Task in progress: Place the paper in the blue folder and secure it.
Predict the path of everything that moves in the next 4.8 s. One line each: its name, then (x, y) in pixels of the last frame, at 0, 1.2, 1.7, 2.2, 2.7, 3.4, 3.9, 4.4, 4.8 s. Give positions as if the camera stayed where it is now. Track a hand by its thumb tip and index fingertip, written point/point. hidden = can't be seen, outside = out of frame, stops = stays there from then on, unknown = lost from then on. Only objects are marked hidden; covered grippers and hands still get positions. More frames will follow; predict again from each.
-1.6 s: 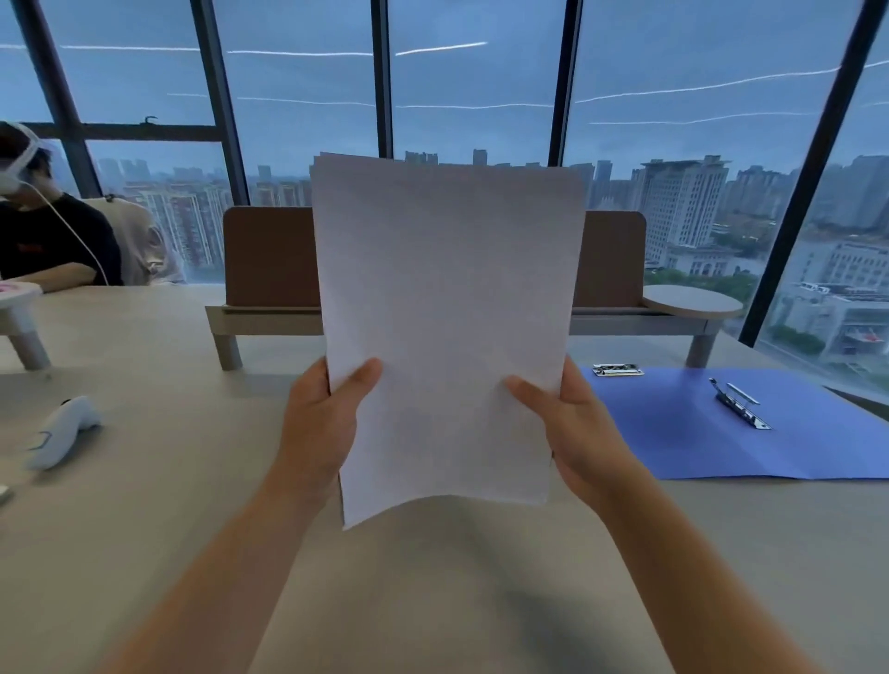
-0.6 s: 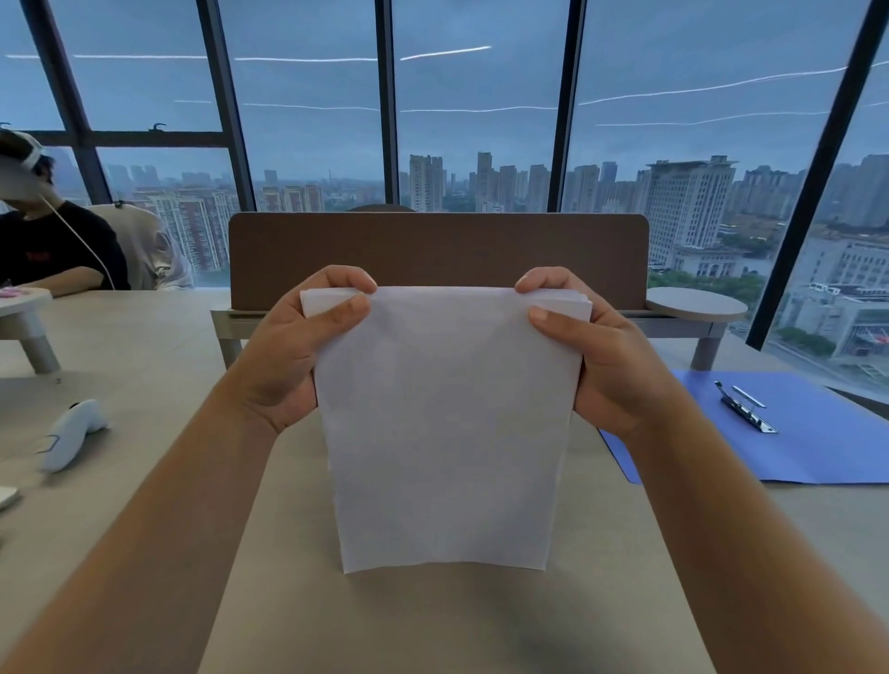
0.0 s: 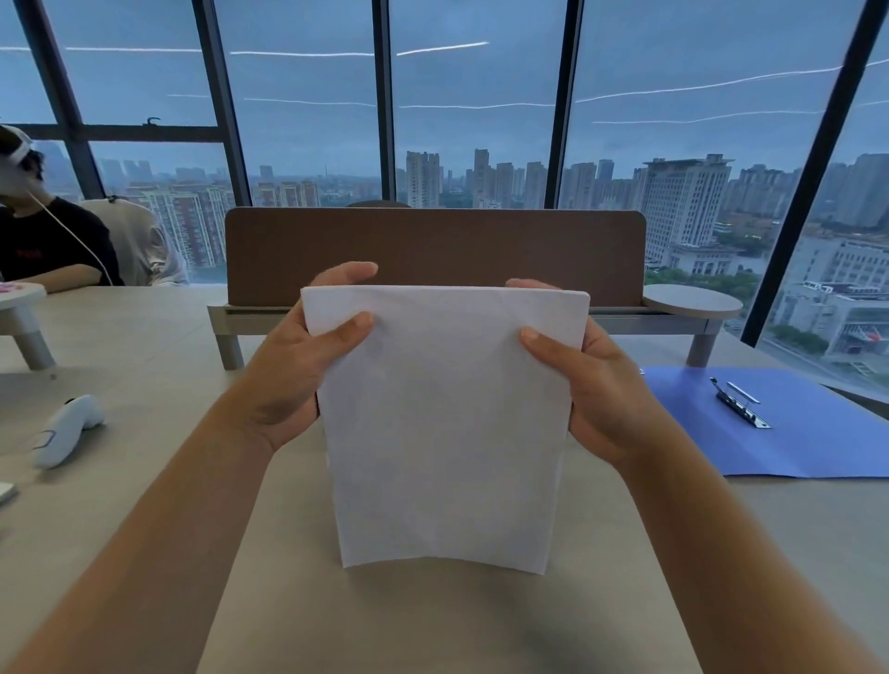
stack of white paper: (444, 424) (630, 395) (640, 396) (622, 432) (523, 430) (519, 445) (521, 440) (536, 427) (524, 444)
blue folder with metal clips: (725, 420) (725, 420) (724, 432) (723, 443) (418, 478) stops
left hand: (370, 312)/(373, 274) (557, 386)/(591, 412) unknown
right hand: (523, 336)/(511, 306) (657, 452)/(641, 447) (681, 453)/(668, 446) (672, 479)/(652, 472) (557, 470)/(555, 468) (558, 469)/(547, 463) (560, 462)/(552, 459) (572, 454)/(564, 450) (562, 467)/(553, 463)

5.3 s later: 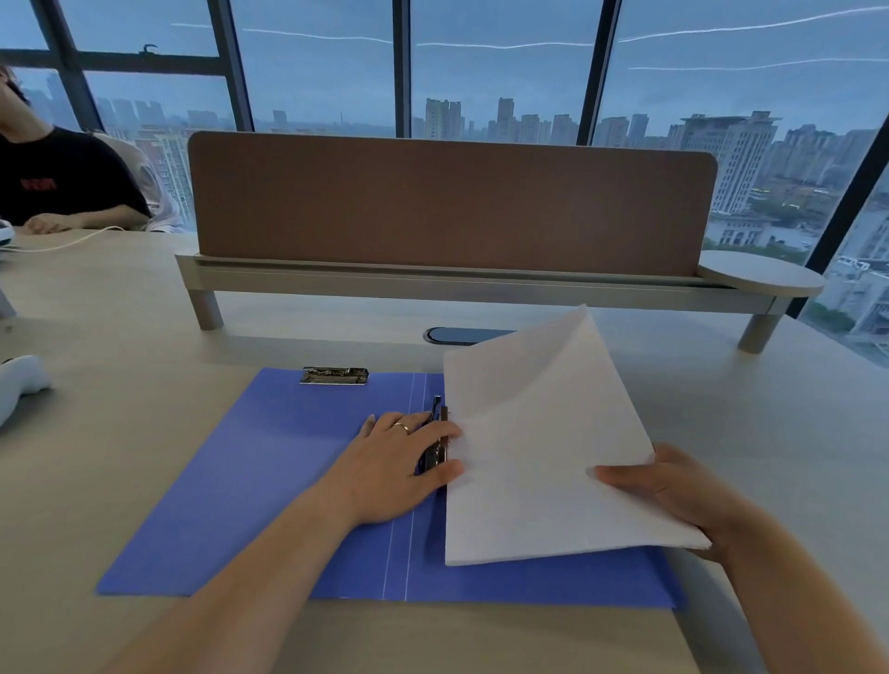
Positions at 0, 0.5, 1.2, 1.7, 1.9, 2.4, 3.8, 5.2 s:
stack of white paper: (547, 445) (535, 466) (542, 457) (538, 460) (533, 471) stops
left hand: (459, 460)/(459, 427) (452, 467)/(442, 395) (447, 454)/(442, 390) (438, 440)/(434, 388) (431, 423)/(430, 390) (425, 418)/(429, 413) (438, 487)/(437, 462) (276, 406)/(259, 393)
right hand: (597, 478)/(581, 469) (583, 489)/(573, 472) (593, 478)/(580, 456) (583, 486)/(573, 457) (581, 505)/(572, 479) (581, 472)/(582, 467) (494, 512)/(495, 451) (478, 505)/(489, 459)

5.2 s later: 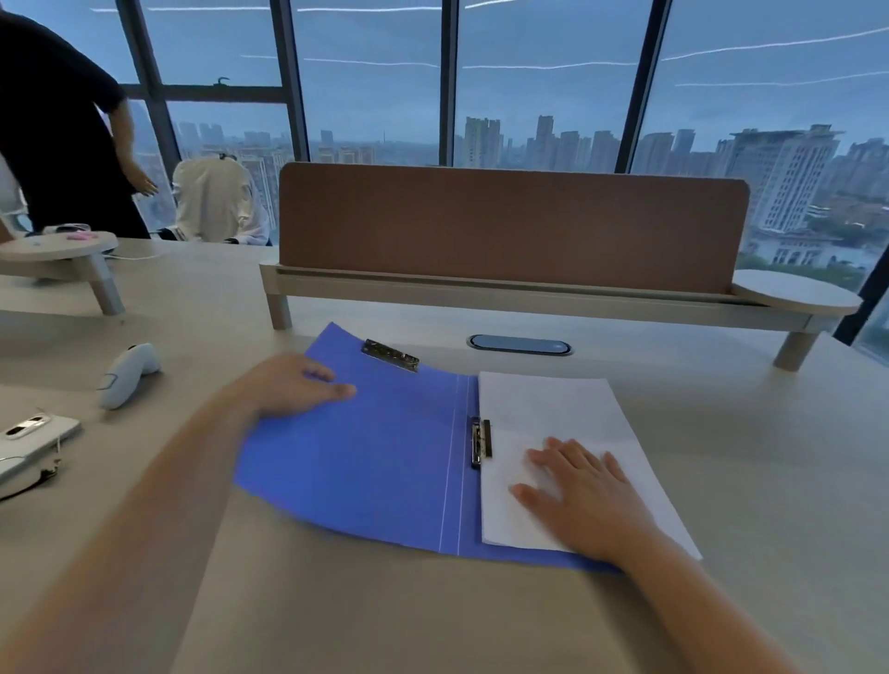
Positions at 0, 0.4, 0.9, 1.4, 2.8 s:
blue folder with metal clips: (451, 456) (506, 425) (569, 464) (568, 464) (885, 448)
left hand: (355, 389)/(337, 379) (573, 272)/(573, 283) (549, 454)/(537, 425) (529, 452)/(515, 423) (830, 427)/(808, 414)
right hand: (519, 483)/(529, 449) (522, 485)/(525, 444) (535, 505)/(549, 462) (692, 421)/(673, 426) (879, 442)/(878, 425)

